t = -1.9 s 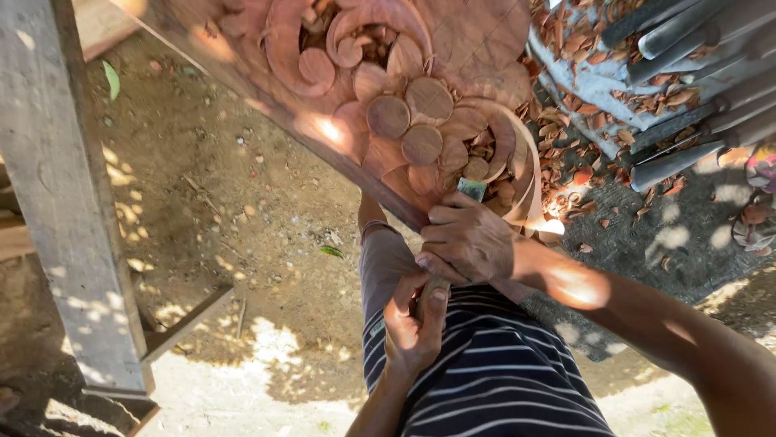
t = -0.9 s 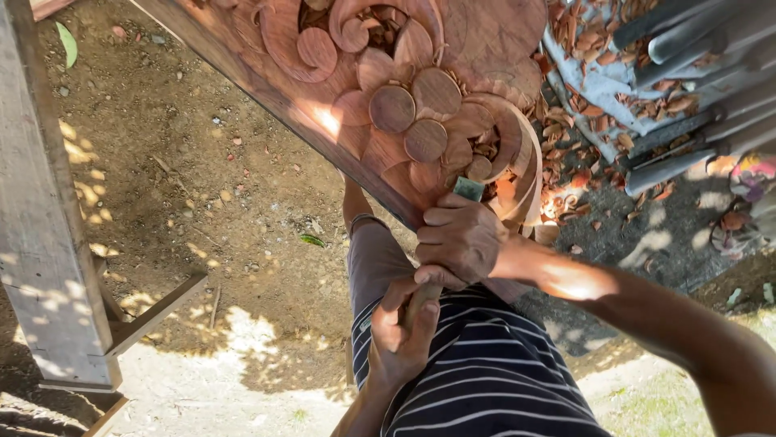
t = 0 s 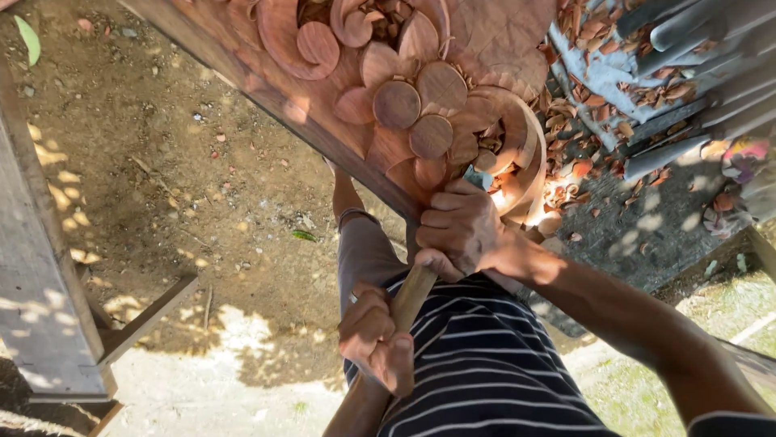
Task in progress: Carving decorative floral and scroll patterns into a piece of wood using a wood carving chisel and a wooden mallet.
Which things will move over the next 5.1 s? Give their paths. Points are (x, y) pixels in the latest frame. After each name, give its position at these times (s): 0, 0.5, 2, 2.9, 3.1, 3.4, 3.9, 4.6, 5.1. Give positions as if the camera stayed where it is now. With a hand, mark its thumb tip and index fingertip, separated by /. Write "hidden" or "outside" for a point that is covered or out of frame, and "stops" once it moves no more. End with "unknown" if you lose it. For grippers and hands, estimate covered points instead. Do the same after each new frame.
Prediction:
wood carving chisel with wooden handle: (434, 255) (434, 241) (426, 240) (438, 231) (435, 232) (444, 229) (446, 233) (458, 241) (462, 238)
left hand: (402, 336)/(384, 338) (378, 320)/(364, 317) (344, 311)/(343, 316) (428, 277)/(421, 253) (424, 276)/(418, 247) (436, 274)/(432, 252) (440, 283)/(431, 252) (456, 291)/(439, 266) (465, 285)/(445, 264)
right hand: (413, 247)/(443, 238) (425, 229)/(442, 231) (408, 296)/(433, 225) (416, 241)/(432, 231) (414, 229)/(434, 232) (424, 221)/(449, 232) (428, 233)/(448, 232) (439, 246)/(460, 235) (446, 238)/(473, 235)

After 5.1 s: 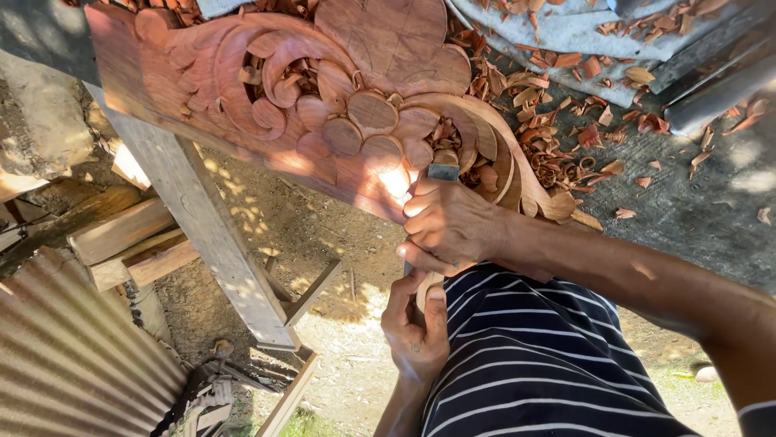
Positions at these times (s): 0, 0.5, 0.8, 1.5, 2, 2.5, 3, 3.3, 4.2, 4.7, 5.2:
wood carving chisel with wooden handle: (433, 248) (444, 260) (444, 257) (452, 259) (451, 258) (450, 252) (443, 253) (440, 251) (433, 253) (437, 252) (440, 249)
left hand: (436, 292)/(428, 271) (457, 357)/(439, 357) (463, 373)/(449, 376) (462, 309)/(442, 283) (459, 306)/(447, 282) (453, 303)/(444, 277) (444, 308)/(436, 277) (440, 368)/(430, 365) (437, 303)/(428, 283) (441, 295)/(429, 269) (445, 302)/(431, 275)
right hand: (406, 252)/(443, 243) (411, 260)/(453, 248) (420, 257)/(452, 237) (421, 269)/(458, 253) (425, 267)/(455, 256) (421, 268)/(460, 252) (414, 259)/(454, 245) (409, 261)/(456, 245) (406, 266)/(444, 248) (409, 256)/(448, 247) (411, 250)/(454, 240)

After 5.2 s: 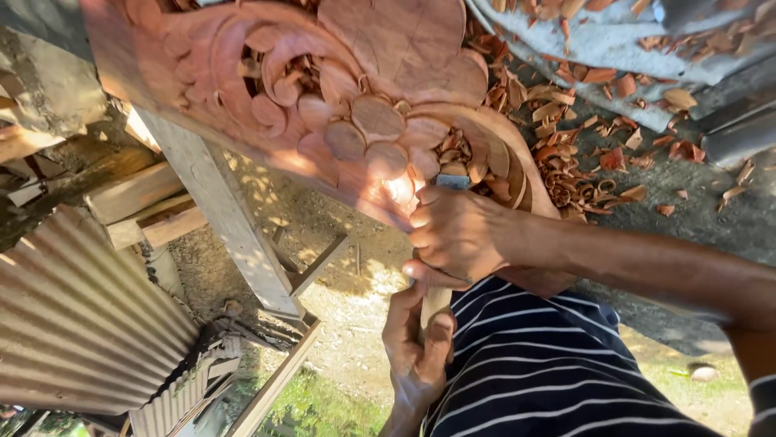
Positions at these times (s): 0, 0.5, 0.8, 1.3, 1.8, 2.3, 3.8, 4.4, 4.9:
wood carving chisel with wooden handle: (441, 265) (440, 285) (446, 271) (444, 269) (436, 279) (439, 267) (433, 272) (437, 266) (439, 272)
left hand: (441, 319)/(431, 287) (442, 324)/(431, 293) (443, 321)/(432, 289) (443, 317)/(430, 285) (426, 327)/(420, 292) (428, 316)/(421, 283) (421, 325)/(417, 287) (422, 322)/(418, 284) (427, 329)/(424, 291)
right hand: (411, 267)/(457, 259) (424, 262)/(453, 257) (415, 271)/(461, 264) (415, 266)/(462, 259) (456, 338)/(446, 268) (460, 329)/(450, 252) (455, 330)/(448, 253) (451, 329)/(451, 247) (458, 332)/(449, 260)

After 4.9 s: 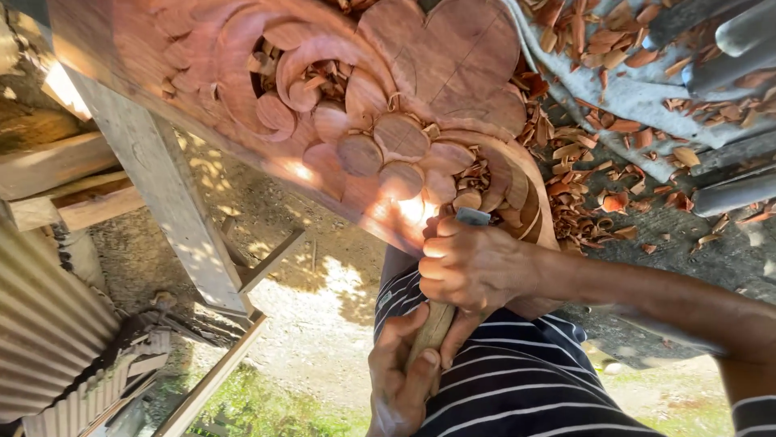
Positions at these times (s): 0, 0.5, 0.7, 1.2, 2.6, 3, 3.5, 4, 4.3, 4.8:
wood carving chisel with wooden handle: (444, 297) (445, 293) (444, 291) (436, 300) (438, 298) (445, 274) (442, 294) (438, 295) (437, 294) (441, 350)
left hand: (428, 355)/(425, 315) (427, 346)/(426, 308) (424, 341)/(424, 303) (388, 413)/(385, 401) (422, 346)/(426, 314) (427, 333)/(428, 304) (419, 344)/(422, 312) (415, 348)/(419, 315) (413, 338)/(417, 307) (400, 385)/(405, 349)
right hand: (465, 362)/(458, 288) (451, 317)/(453, 285) (446, 354)/(452, 282) (445, 360)/(455, 281) (454, 357)/(455, 286) (442, 343)/(456, 280) (439, 356)/(457, 281) (446, 366)/(450, 289) (442, 301)/(443, 278) (421, 403)/(452, 344)

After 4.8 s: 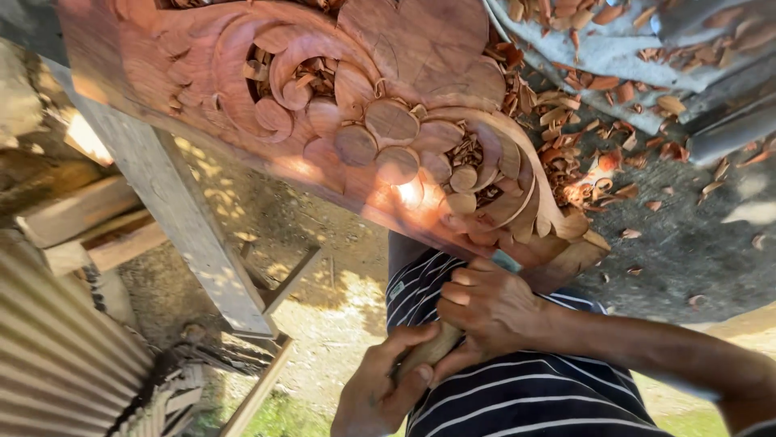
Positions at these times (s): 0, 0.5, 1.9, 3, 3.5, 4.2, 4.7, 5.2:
wood carving chisel with wooden handle: (455, 325) (384, 268) (447, 297) (465, 272) (468, 273) (467, 262) (470, 271) (462, 271)
left hand: (418, 364)/(419, 329) (354, 305)/(368, 274) (398, 327)/(417, 291) (480, 303)/(481, 294) (480, 306)/(482, 297) (482, 304)/(485, 294) (480, 304)/(482, 294) (469, 313)/(469, 294)
right hand: (440, 379)/(465, 318) (349, 312)/(396, 275) (405, 338)/(453, 297) (443, 285)/(469, 274) (446, 282)/(474, 272) (451, 274)/(475, 267) (453, 273)/(476, 266) (442, 279)/(465, 267)

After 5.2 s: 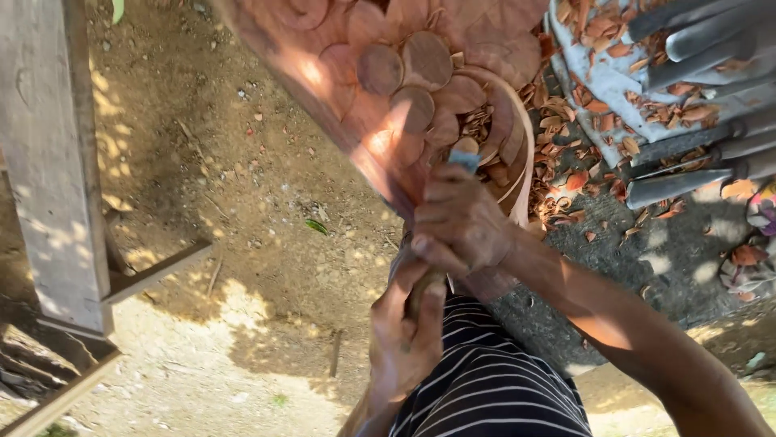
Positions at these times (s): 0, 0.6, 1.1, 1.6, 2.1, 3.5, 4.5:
wood carving chisel with wooden handle: (436, 240) (438, 236) (441, 231) (445, 223) (439, 226) (454, 250) (452, 245)
left hand: (435, 285)/(437, 267) (440, 281)/(436, 254) (445, 277)/(442, 254) (445, 275)/(439, 252) (437, 279)/(434, 259) (448, 285)/(457, 275) (451, 288)/(459, 274)
right hand: (415, 242)/(437, 241) (413, 231)/(443, 238) (422, 229)/(448, 237) (420, 226)/(449, 233) (412, 233)/(442, 235) (425, 252)/(447, 247) (431, 257)/(458, 244)

